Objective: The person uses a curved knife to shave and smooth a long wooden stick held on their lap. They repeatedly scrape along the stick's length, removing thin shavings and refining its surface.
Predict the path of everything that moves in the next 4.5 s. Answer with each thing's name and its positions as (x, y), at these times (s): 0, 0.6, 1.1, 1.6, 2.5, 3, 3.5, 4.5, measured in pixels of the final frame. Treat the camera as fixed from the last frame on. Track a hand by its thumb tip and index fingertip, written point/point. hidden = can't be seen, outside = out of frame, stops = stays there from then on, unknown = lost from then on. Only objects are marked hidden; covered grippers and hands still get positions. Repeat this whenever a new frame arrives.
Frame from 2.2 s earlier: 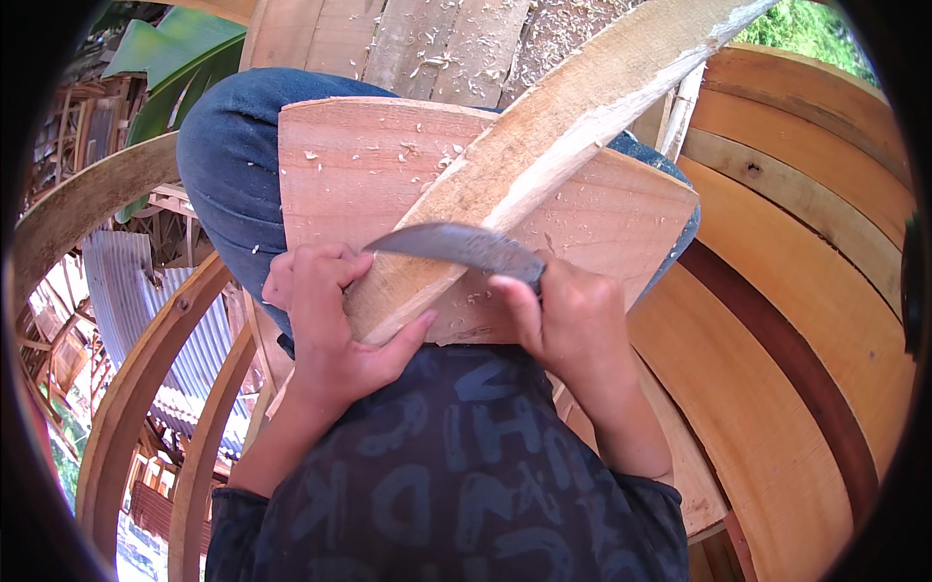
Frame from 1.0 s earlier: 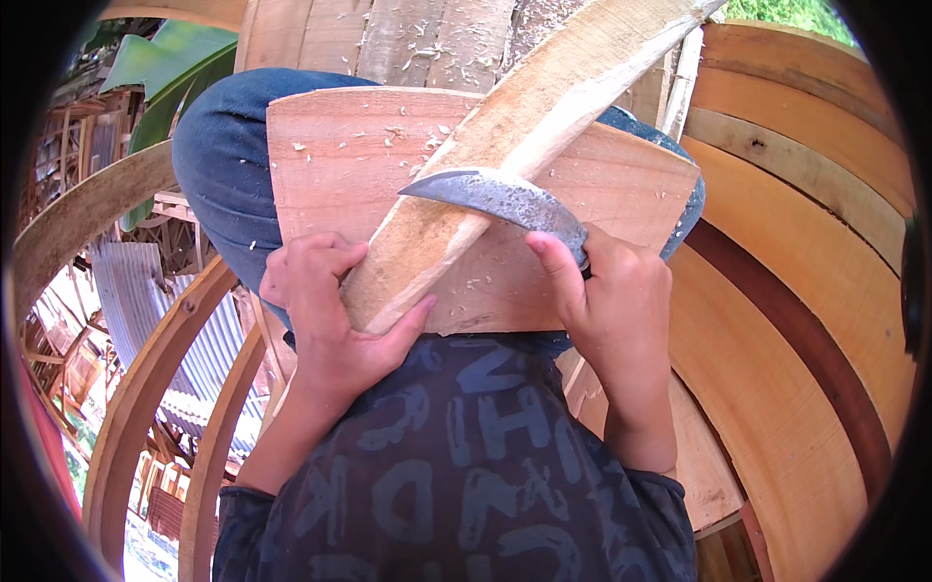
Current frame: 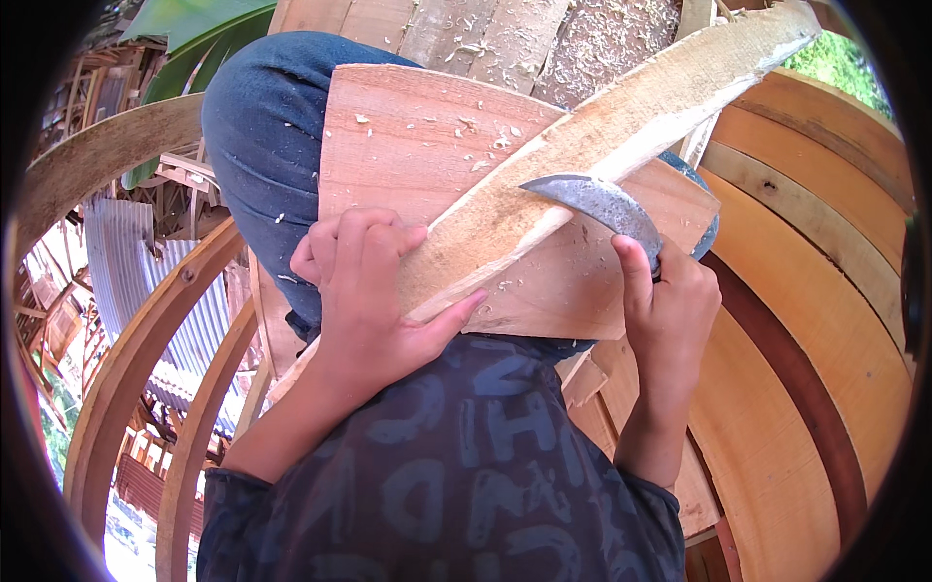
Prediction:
curved knife: (616, 211) (767, 194) (648, 165) (788, 215) (525, 236) (701, 141) (608, 180) (671, 166)
long wooden stick: (553, 178) (549, 167) (556, 164) (569, 168) (515, 159) (520, 164) (519, 187) (545, 173)
left hand: (460, 299)/(417, 231) (466, 282)/(424, 218) (441, 295)/(398, 229) (449, 300)/(407, 232) (399, 327)/(365, 265) (410, 321)/(388, 245) (418, 324)/(392, 252) (431, 311)/(407, 245)
right hand: (599, 239)/(649, 276) (758, 210)/(746, 265) (630, 193)/(654, 247) (774, 227)/(747, 278) (523, 279)/(578, 302) (686, 175)/(685, 237) (570, 225)/(634, 255) (648, 182)/(685, 238)

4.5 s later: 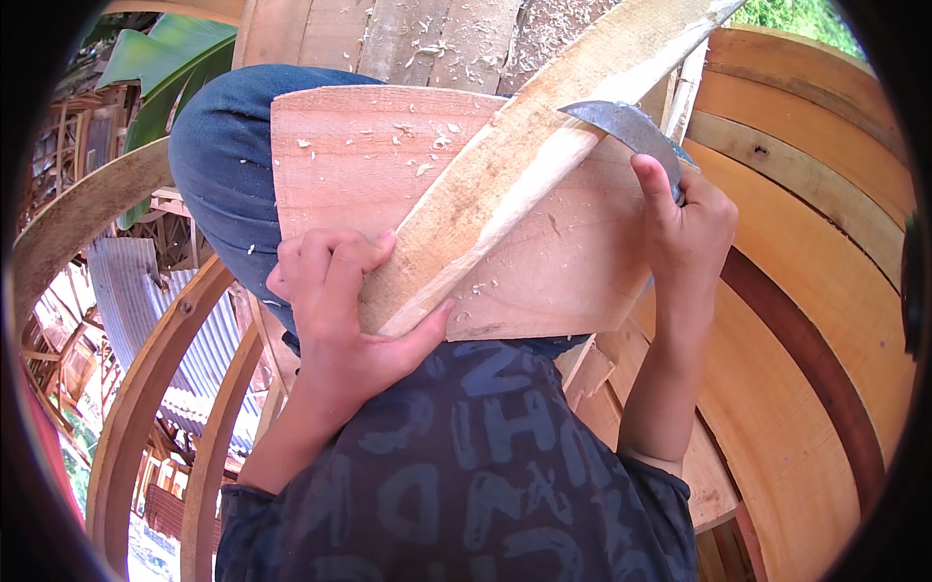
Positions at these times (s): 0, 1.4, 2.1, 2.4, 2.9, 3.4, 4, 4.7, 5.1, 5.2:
curved knife: (645, 138) (567, 174) (657, 112) (657, 111) (737, 115) (741, 151) (758, 208) (539, 213) (564, 203) (604, 174)
long wooden stick: (515, 160) (541, 140) (536, 145) (527, 153) (548, 138) (554, 152) (554, 163) (512, 162) (518, 166) (517, 175)
right hand: (621, 156)/(671, 210) (565, 195)/(613, 229) (625, 154)/(645, 208) (619, 163)/(645, 211) (707, 138)/(700, 198) (708, 160)/(704, 217) (741, 207)/(715, 243) (533, 252)/(583, 279) (553, 225)/(619, 255) (590, 196)/(650, 238)

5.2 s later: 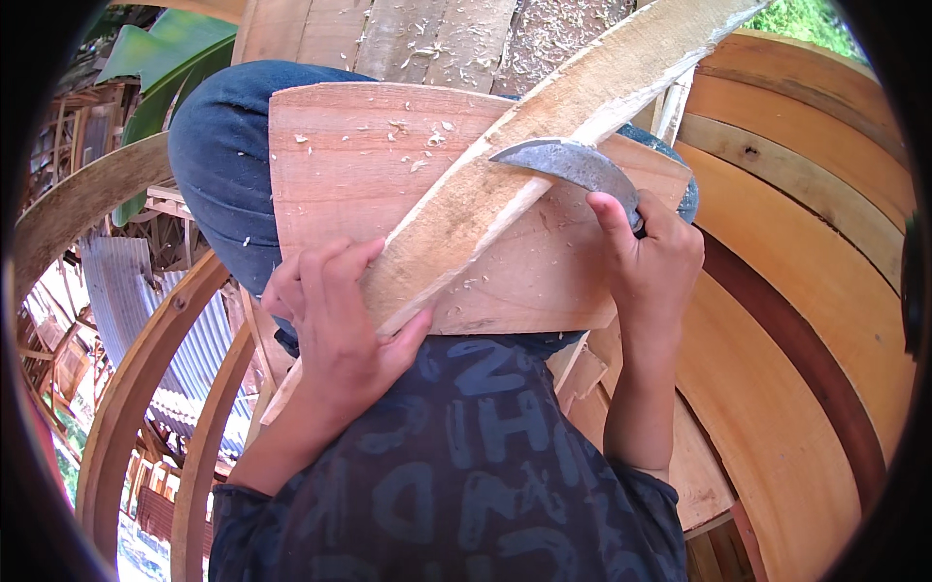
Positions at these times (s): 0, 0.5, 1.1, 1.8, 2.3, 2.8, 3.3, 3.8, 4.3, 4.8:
curved knife: (594, 172) (768, 171) (611, 157) (665, 140) (651, 133) (561, 174) (694, 106) (642, 122) (559, 197) (642, 115)
long wooden stick: (507, 172) (530, 161) (521, 171) (527, 169) (533, 152) (533, 154) (526, 161) (531, 158) (532, 158) (547, 131)
left hand: (410, 307)/(374, 241) (416, 298)/(383, 232) (424, 305)/(393, 229) (432, 298)/(400, 221) (433, 297)/(399, 221) (434, 296)/(401, 222) (432, 299)/(399, 224) (430, 302)/(398, 227) (433, 296)/(397, 227) (434, 290)/(392, 224)
right hand: (580, 193)/(640, 235) (747, 182)/(732, 232) (605, 175)/(656, 221) (646, 157)/(664, 206) (634, 167)/(651, 216) (579, 202)/(624, 239) (685, 146)/(686, 194) (629, 167)/(651, 215) (578, 213)/(621, 238) (614, 160)/(633, 199)

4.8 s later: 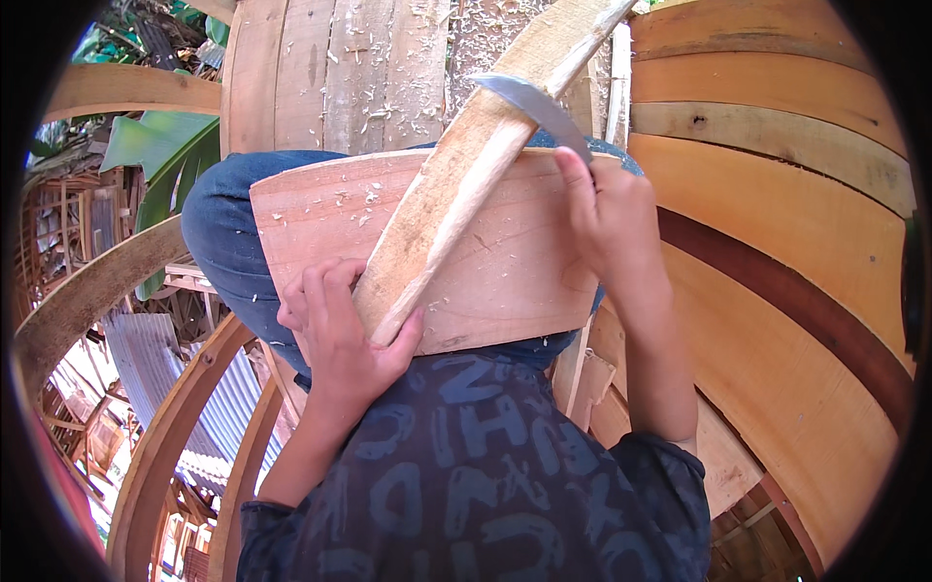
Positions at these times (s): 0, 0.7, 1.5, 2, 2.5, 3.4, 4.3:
curved knife: (556, 124) (636, 107) (548, 128) (486, 218) (550, 148) (486, 232) (578, 133)
long wooden stick: (478, 163) (483, 126) (479, 126) (482, 141) (484, 149) (492, 172) (488, 181)
left hand: (410, 318)/(362, 268) (407, 311)/(360, 263) (409, 306)/(358, 259) (413, 311)/(360, 262) (419, 309)/(368, 259) (432, 308)/(382, 256) (435, 310)/(382, 267)
right hand: (536, 173)/(573, 203) (613, 131)/(609, 173) (537, 162)/(565, 196) (503, 223)/(548, 243) (552, 170)/(587, 198) (517, 228)/(557, 247) (578, 157)/(607, 195)

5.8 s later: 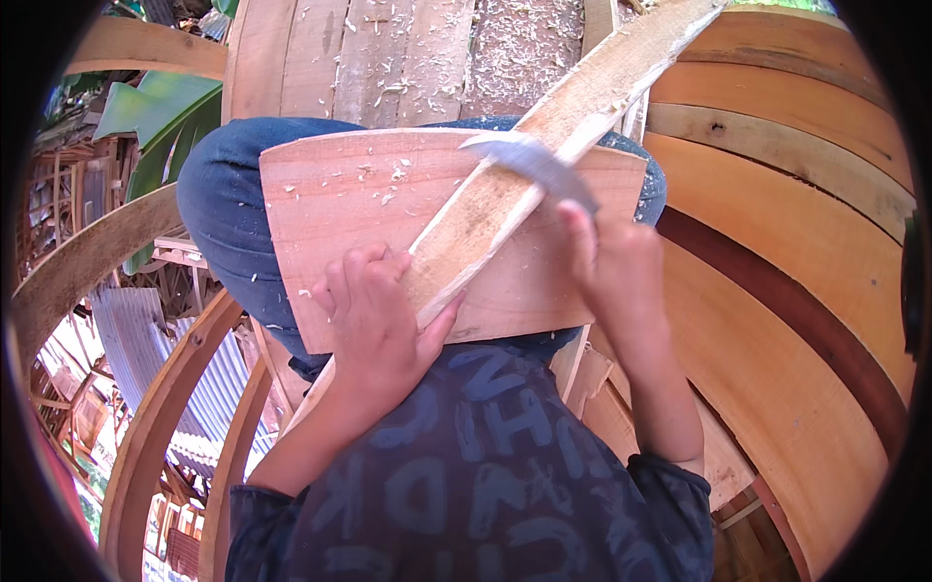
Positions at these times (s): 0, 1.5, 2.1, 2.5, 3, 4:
curved knife: (553, 173) (599, 146) (531, 207) (635, 116) (533, 197) (634, 151)
long wooden stick: (517, 178) (523, 180) (535, 182) (530, 184) (534, 181) (545, 138)
right hand: (554, 211)/(588, 243) (612, 165)/(630, 212) (573, 197)/(600, 231) (610, 169)/(631, 219) (590, 186)/(615, 222) (599, 166)/(578, 196)

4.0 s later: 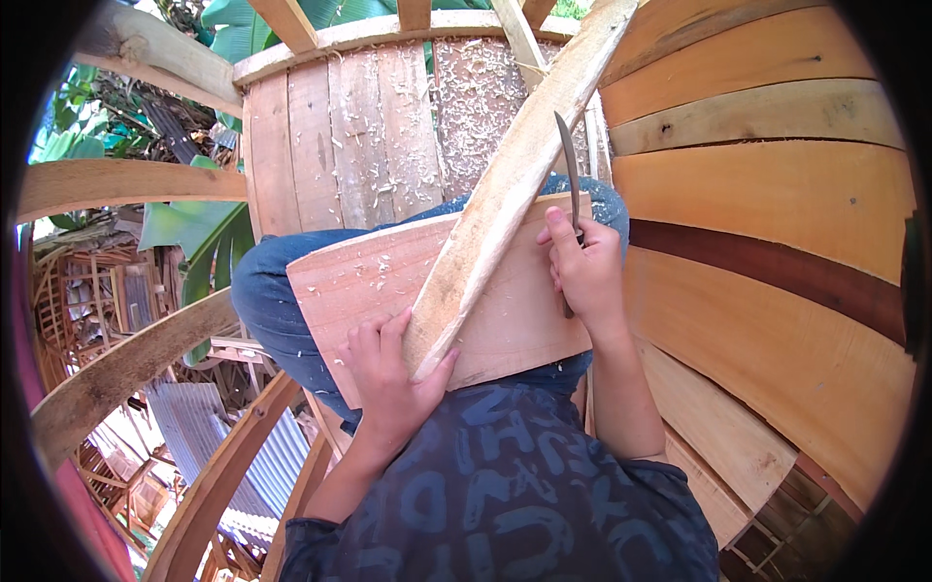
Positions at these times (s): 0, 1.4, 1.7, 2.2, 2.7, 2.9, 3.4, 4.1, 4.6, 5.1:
curved knife: (574, 189) (480, 294) (514, 259) (594, 182) (512, 259) (596, 185) (508, 280) (560, 266) (594, 198) (526, 264)
long wooden stick: (499, 204) (482, 160) (494, 166) (495, 177) (486, 190) (492, 191) (486, 219) (494, 242) (483, 244) (481, 248)
left hand: (445, 357)/(407, 315) (437, 353)/(418, 300) (444, 348)/(421, 301) (446, 350)/(423, 306) (447, 353)/(424, 306) (451, 352)/(425, 311) (455, 350)/(426, 312) (466, 354)/(432, 321) stops
right hand: (544, 214)/(541, 244) (473, 318)/(521, 316) (503, 282)/(560, 283) (595, 197)/(620, 229) (497, 287)/(555, 283) (597, 201)/(624, 231) (497, 298)/(552, 297) (548, 286)/(595, 300) (588, 216)/(630, 253) (521, 284)/(572, 297)

